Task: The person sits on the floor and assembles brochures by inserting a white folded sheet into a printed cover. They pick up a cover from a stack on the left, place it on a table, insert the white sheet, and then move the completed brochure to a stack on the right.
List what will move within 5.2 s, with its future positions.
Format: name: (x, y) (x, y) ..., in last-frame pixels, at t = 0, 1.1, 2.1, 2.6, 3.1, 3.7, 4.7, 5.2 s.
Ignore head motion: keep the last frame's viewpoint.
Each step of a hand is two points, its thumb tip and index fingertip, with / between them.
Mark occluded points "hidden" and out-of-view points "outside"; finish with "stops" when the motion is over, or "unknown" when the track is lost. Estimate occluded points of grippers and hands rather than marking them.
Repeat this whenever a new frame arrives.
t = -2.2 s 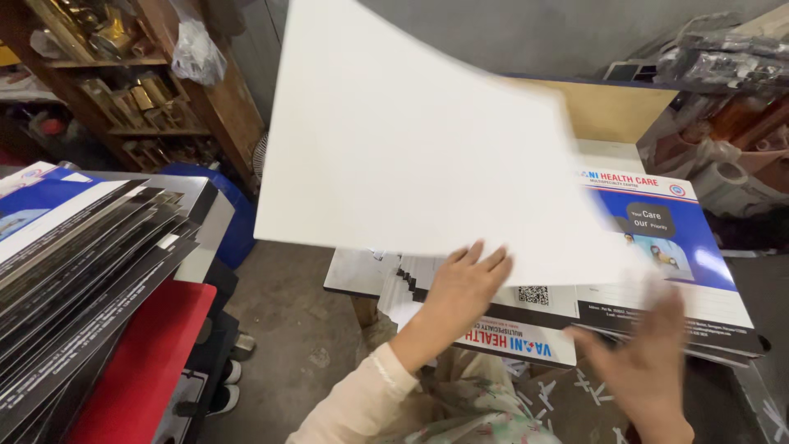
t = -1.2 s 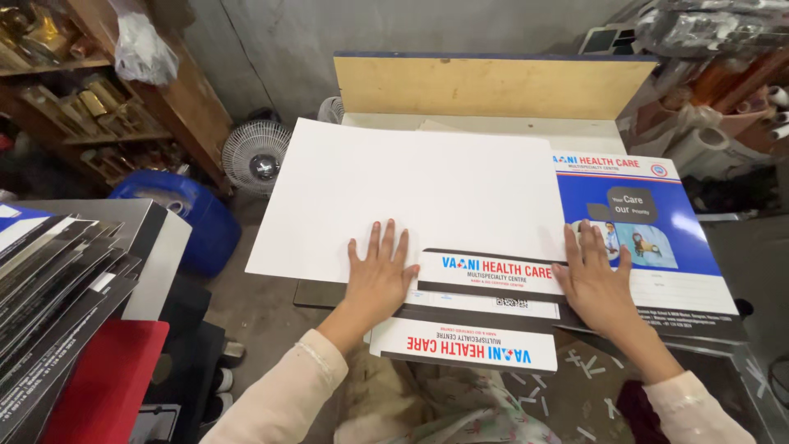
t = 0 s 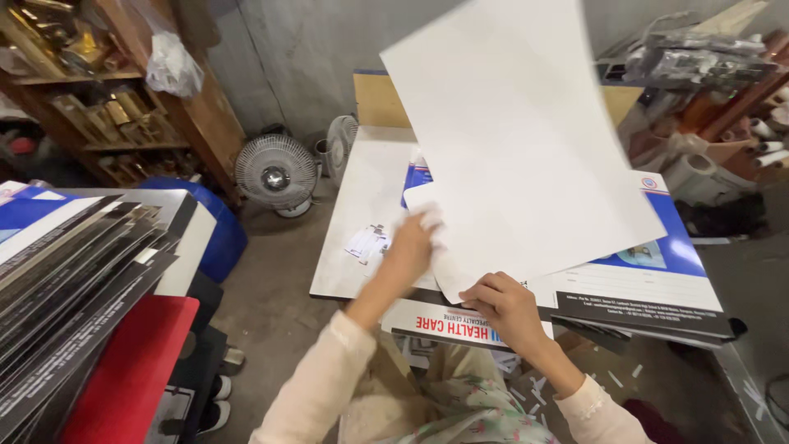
printed health care folder: (518, 154) (502, 188) (504, 174) (501, 183) (506, 177) (449, 203) (432, 206) (425, 217)
left hand: (444, 244)/(444, 218) (469, 319)/(472, 295) (474, 300)/(477, 295) (477, 297)/(468, 300) (483, 304)/(481, 299) (519, 328)/(515, 323) (461, 261)/(450, 230) (461, 274)/(455, 241)
right hand: (470, 303)/(466, 297) (482, 297)/(486, 290) (484, 292)/(480, 285) (535, 310)/(541, 301) outside (534, 328)/(537, 316) (481, 330)/(510, 270) (517, 329)/(562, 280)

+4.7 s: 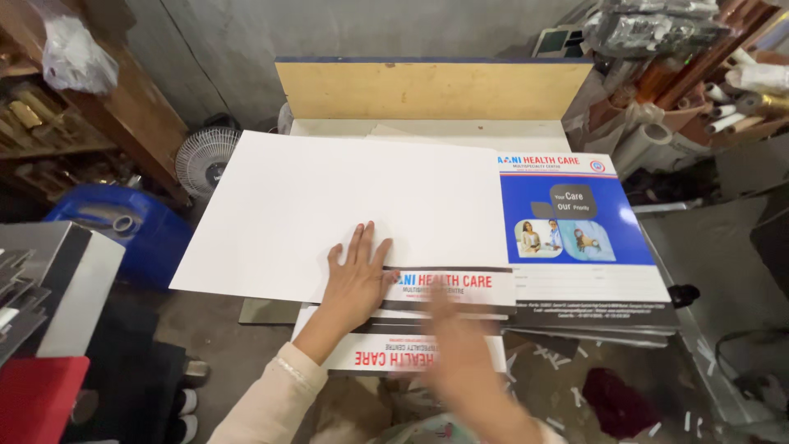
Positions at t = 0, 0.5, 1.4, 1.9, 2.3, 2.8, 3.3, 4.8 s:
printed health care folder: (357, 216) (358, 226) (291, 235) (278, 174) (296, 86) (418, 82) outside outside
left hand: (398, 272)/(385, 238) (397, 287)/(390, 250) (216, 280)/(228, 265) (111, 307)/(99, 259) (197, 150)/(212, 130) (396, 283)/(374, 222) (390, 279)/(367, 238) (349, 311)/(342, 276)
right hand: (414, 355)/(441, 287) (456, 345)/(502, 288) (503, 267)/(504, 261) (352, 338)/(445, 146) (496, 142)/(537, 105) (528, 47)/(543, 41) (446, 56)/(439, 27) (214, 377)/(206, 332)

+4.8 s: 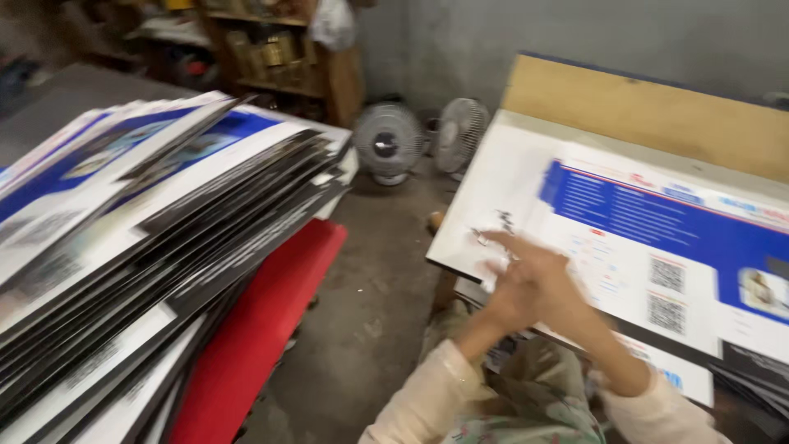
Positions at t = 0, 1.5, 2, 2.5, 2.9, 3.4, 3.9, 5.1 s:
printed health care folder: (684, 265) (604, 216) (581, 212) (597, 212) outside (744, 215) (744, 218) (743, 235)
left hand: (561, 292)/(562, 259) (625, 306)/(617, 290) (635, 293)/(636, 254) (596, 291)/(602, 255) (696, 173)/(716, 158) (602, 294)/(608, 281) (593, 302)/(595, 245) (603, 315)/(617, 309)
right hand: (484, 290)/(483, 253) (687, 336)/(694, 316) (647, 283)/(659, 240) (769, 370)/(777, 353) (732, 392)/(724, 371) (618, 297)/(615, 290) (612, 305)/(623, 294) (615, 310)/(619, 310)

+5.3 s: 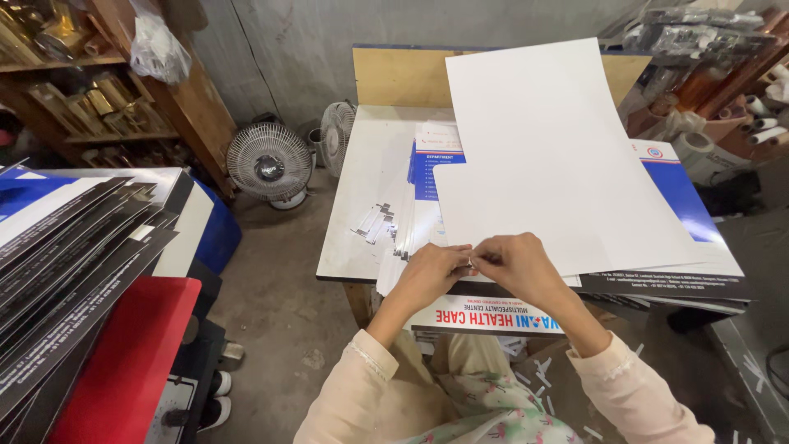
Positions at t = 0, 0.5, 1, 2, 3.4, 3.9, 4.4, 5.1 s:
printed health care folder: (549, 166) (549, 170) (547, 173) (446, 186) (428, 194) (419, 192) (482, 197) (545, 209)
left hand: (467, 272)/(474, 262) (464, 269)/(474, 258) (472, 268)/(475, 258) (463, 246)/(453, 230) (462, 241)/(458, 215) (497, 268)/(498, 234) (515, 300)/(494, 239) (509, 281)/(524, 249)
right hand: (474, 264)/(476, 259) (472, 262)/(480, 257) (737, 345)/(754, 352) (594, 269)/(596, 264) (458, 311)/(481, 248) (530, 266)/(561, 219) (561, 331)/(574, 291) (586, 281)/(585, 277)

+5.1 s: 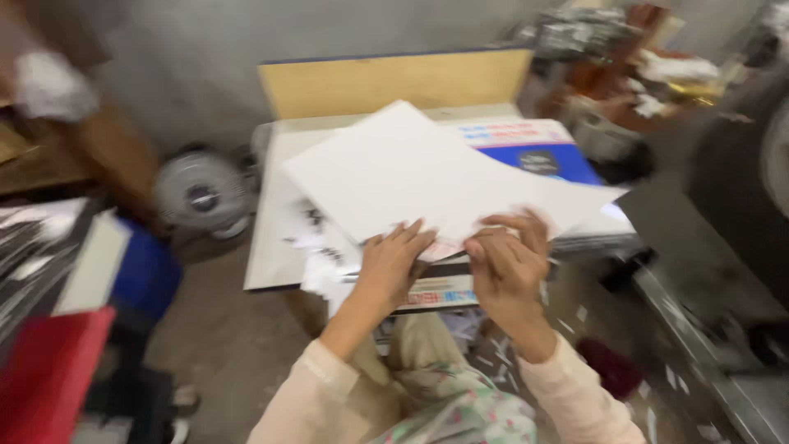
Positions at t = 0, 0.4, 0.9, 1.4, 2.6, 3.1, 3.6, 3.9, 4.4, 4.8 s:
printed health care folder: (432, 185) (222, 111) outside outside outside stops
printed health care folder: (536, 160) (536, 160) (536, 160) hidden (391, 221) (446, 170) (378, 168) (384, 178) stops
left hand: (423, 262)/(433, 229) (126, 235)/(156, 190) outside outside outside (474, 318)/(419, 250) (408, 260)/(427, 237) (412, 256)/(402, 253) (428, 235)/(410, 212) (431, 240)/(420, 209)
right hand: (473, 246)/(472, 242) (268, 232)/(216, 185) outside outside (356, 329)/(347, 268) (484, 225)/(478, 230) (522, 253)/(540, 252) (467, 255)/(485, 214) (458, 215)/(471, 220) (509, 227)/(503, 192)

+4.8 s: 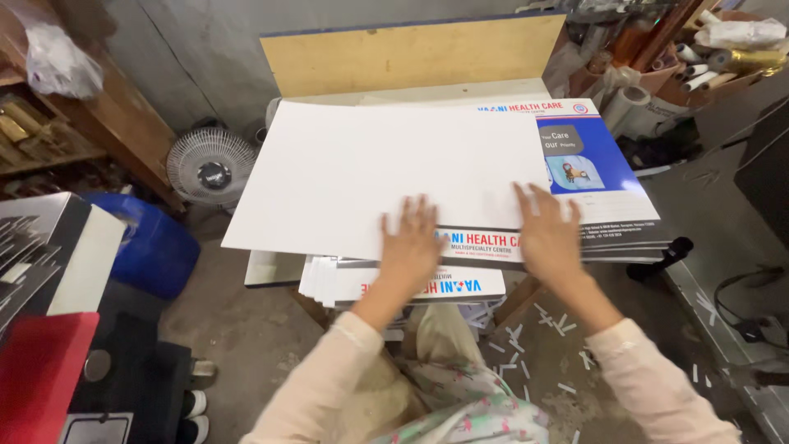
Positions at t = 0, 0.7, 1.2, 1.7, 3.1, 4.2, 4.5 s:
printed health care folder: (394, 179) (474, 207) (452, 150) (466, 145) (433, 146) (438, 146) (439, 150)
left hand: (443, 240)/(430, 206) (376, 180)/(372, 156) (401, 261)/(400, 251) (407, 271)/(393, 203) (392, 268)/(408, 251) stops
right hand: (528, 226)/(522, 187) (485, 323)/(464, 306) (406, 263)/(406, 253) (411, 263)/(413, 250) (404, 260)/(407, 257) (405, 267)/(406, 262) (408, 263)/(416, 259)

